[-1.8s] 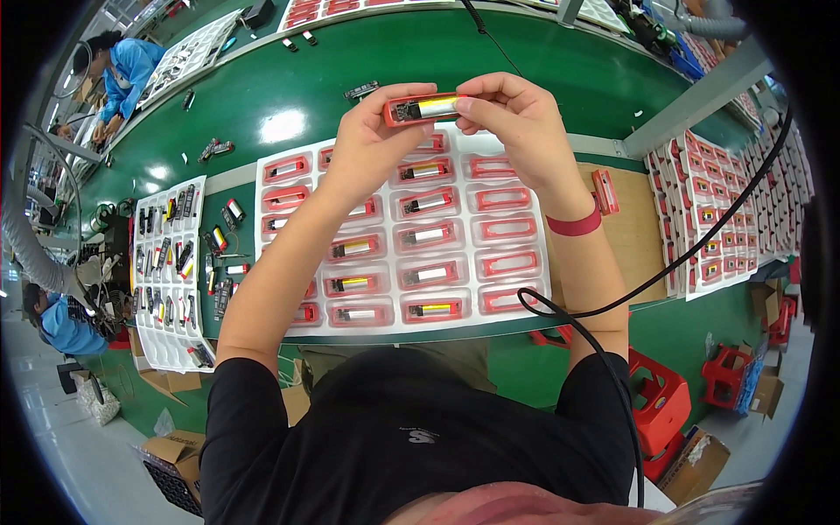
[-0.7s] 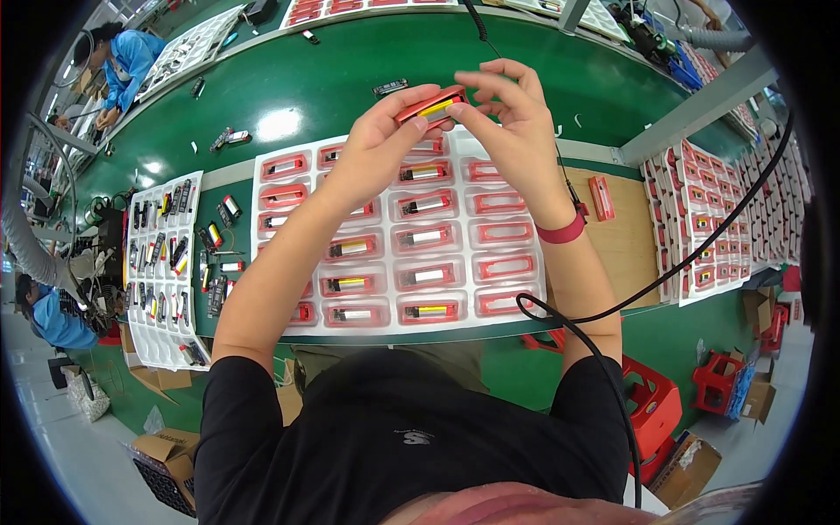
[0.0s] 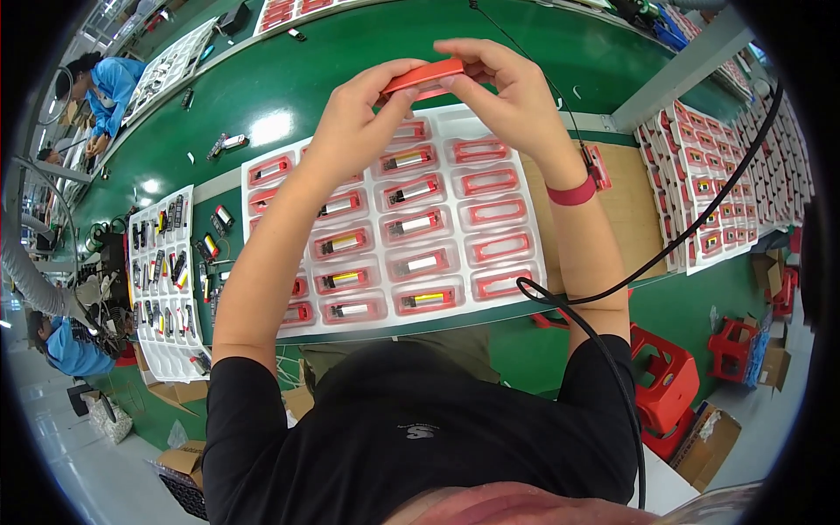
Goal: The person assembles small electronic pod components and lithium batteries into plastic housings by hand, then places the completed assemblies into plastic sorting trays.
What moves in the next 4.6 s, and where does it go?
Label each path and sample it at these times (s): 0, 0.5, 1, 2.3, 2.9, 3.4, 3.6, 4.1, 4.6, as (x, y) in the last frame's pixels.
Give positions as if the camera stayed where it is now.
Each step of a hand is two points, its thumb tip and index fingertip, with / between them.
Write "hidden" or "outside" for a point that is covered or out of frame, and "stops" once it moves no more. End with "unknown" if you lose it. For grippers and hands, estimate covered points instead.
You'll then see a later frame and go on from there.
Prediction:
red plastic housing: (423, 76) (465, 122) stops
yellow and silver battery module: (444, 113) (463, 122) stops
red plastic housing: (480, 150) (480, 150) (480, 150) (398, 101) (396, 99) (398, 90) (397, 90) (390, 100) (469, 150)
silver battery module: (383, 72) (398, 70) (443, 88) (428, 82) (390, 100) (393, 95) (394, 101) (436, 132) (461, 152)
silver battery module: (234, 140) (234, 140) (234, 140) (234, 140) (234, 140) (234, 140) (234, 140) (234, 140) (322, 108)
left hand: (408, 95)/(418, 68) (386, 78)/(385, 65) (413, 92)/(426, 85) (400, 109)/(407, 75) (400, 119)/(400, 79) (397, 108)/(401, 76) (389, 104)/(399, 79) (375, 117)/(386, 85) (318, 105)/(329, 90)
right hand: (451, 79)/(443, 60) (484, 110)/(479, 102) (454, 76)/(446, 76) (460, 71)/(451, 61) (429, 86)/(428, 74) (425, 96)/(425, 75) (433, 86)/(437, 52) (426, 98)/(416, 75) (482, 132)/(481, 129)

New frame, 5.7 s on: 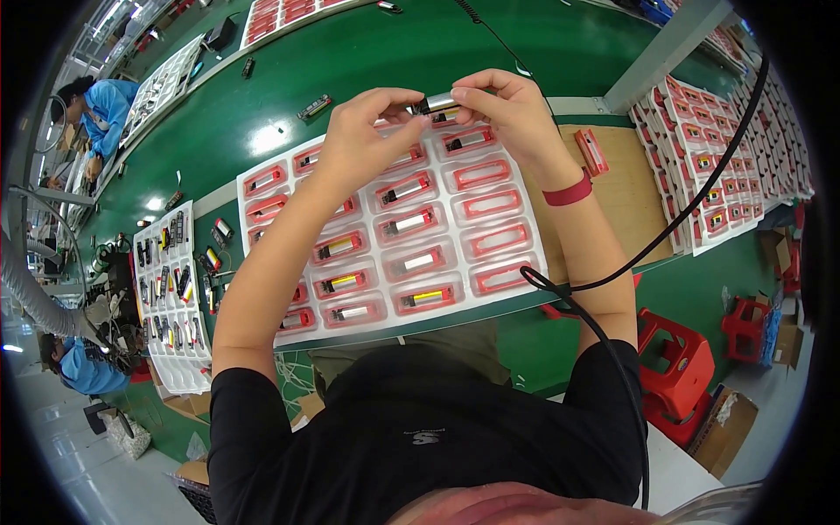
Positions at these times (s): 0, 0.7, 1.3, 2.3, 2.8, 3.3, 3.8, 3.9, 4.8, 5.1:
red plastic housing: (480, 173) (480, 173) (398, 107) (448, 111) (437, 100) (440, 104) (433, 101) (438, 94) (427, 136) (450, 116)
silver battery module: (436, 102) (477, 88) (442, 80) (433, 116) hidden hidden hidden hidden hidden hidden
left hand: (422, 127)/(418, 97) (442, 140)/(438, 117) (412, 125)/(411, 93) (448, 131)/(447, 99) (424, 118)/(430, 90) (411, 122)/(419, 95) (410, 117)/(421, 90) (424, 108)/(434, 88) (409, 145)/(420, 128) (427, 123)/(424, 116)
right hand: (461, 92)/(455, 87) (475, 83)/(473, 76) (478, 80)/(467, 71) (476, 102)/(468, 95) (467, 96)/(459, 72) (472, 107)/(457, 85) (459, 106)/(443, 83) (462, 100)/(451, 78) (445, 139)/(426, 119) (467, 115)/(449, 98)

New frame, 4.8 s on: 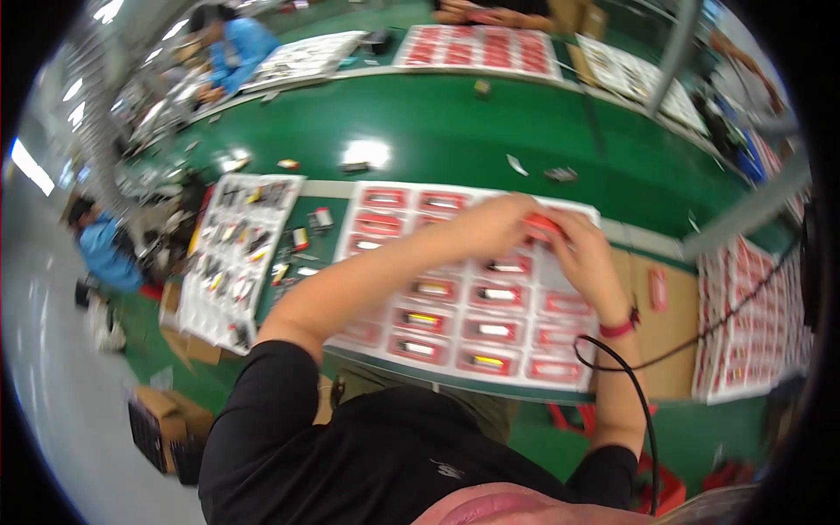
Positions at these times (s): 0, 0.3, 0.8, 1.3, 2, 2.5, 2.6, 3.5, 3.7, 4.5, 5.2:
red plastic housing: (543, 227) (567, 217) (580, 207) (570, 273) stops
red plastic housing: (567, 304) (567, 304) (567, 304) (567, 304) (567, 304) (567, 304) (567, 304) (543, 197) (550, 195) (559, 197) (555, 215)
yellow and silver battery module: (560, 175) (560, 175) (585, 178) (597, 180) (593, 218) (597, 229) (598, 232) (588, 192) (569, 203) (564, 205) (566, 258)
left hand: (526, 228)/(538, 217) (547, 216)/(547, 208) (557, 219)/(563, 203) (582, 184)/(582, 165) (570, 213)/(575, 196) (568, 218)/(574, 204) (566, 212)/(571, 200) (535, 214)/(546, 188) (534, 208)/(542, 178) (552, 206)/(560, 185) (531, 217)/(549, 200)
right hand: (557, 235)/(549, 213) (578, 221)/(570, 201) (588, 213)/(583, 194) (584, 264)/(587, 261) (598, 201)/(591, 197) (594, 203)/(590, 211) (594, 203)/(590, 211) (602, 197)/(597, 183) (587, 203)/(584, 188) (576, 206)/(576, 190) (569, 226)/(565, 202)

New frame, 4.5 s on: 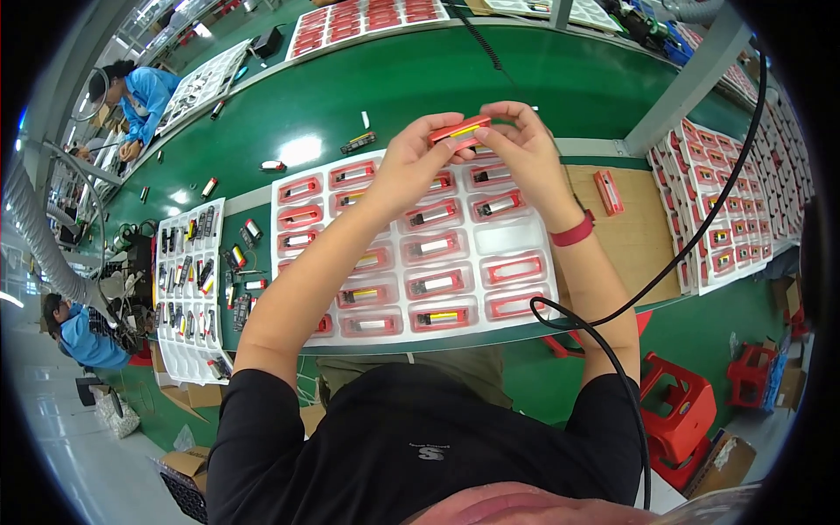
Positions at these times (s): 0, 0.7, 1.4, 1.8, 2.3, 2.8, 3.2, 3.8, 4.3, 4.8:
red plastic housing: (459, 130) (460, 149) (507, 236) stops
yellow and silver battery module: (461, 135) (485, 187) (504, 236) stops
red plastic housing: (513, 269) (513, 269) (513, 269) (513, 269) (513, 269) (513, 269) (513, 269) (527, 267) (434, 153) (450, 149)
silver battery module: (358, 142) (358, 142) (394, 132) (440, 123) (454, 150) (459, 148) (473, 143) (488, 125) (456, 140) (446, 150)
left hand: (455, 141)/(460, 118) (438, 160)/(450, 136) (390, 129)/(395, 115) (427, 130)/(432, 123) (437, 161)/(443, 143) (439, 154)/(440, 141) (444, 147)/(443, 132) (511, 272)/(520, 248) (427, 160)/(433, 133) (444, 172)/(452, 128)
right hand: (482, 134)/(479, 118) (481, 157)/(467, 133) (528, 225)/(526, 220) (470, 148)/(465, 126) (475, 147)/(469, 144) (472, 145)/(467, 140) (476, 137)/(472, 133) (510, 123)/(501, 110) (487, 135)/(481, 123) (476, 144)/(473, 132)

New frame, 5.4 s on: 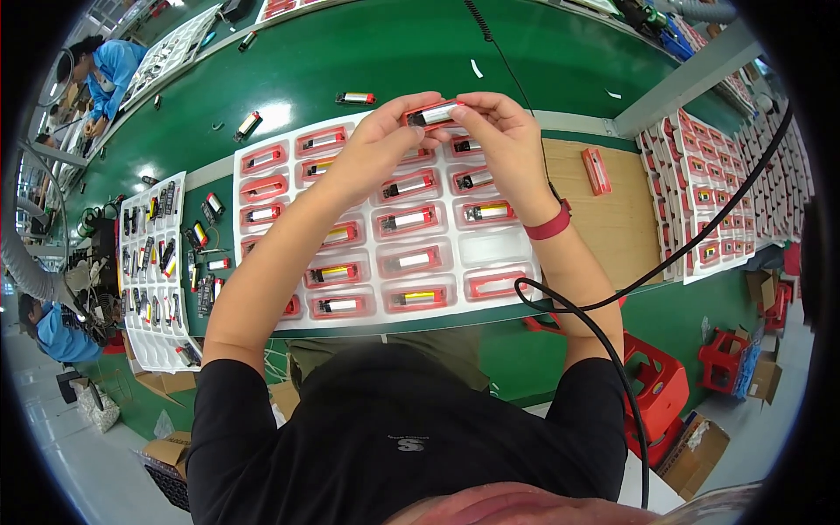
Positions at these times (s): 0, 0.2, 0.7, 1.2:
left hand: (416, 133)/(438, 102) (411, 128)/(432, 99) (412, 128)/(418, 105) (405, 126)/(422, 102)

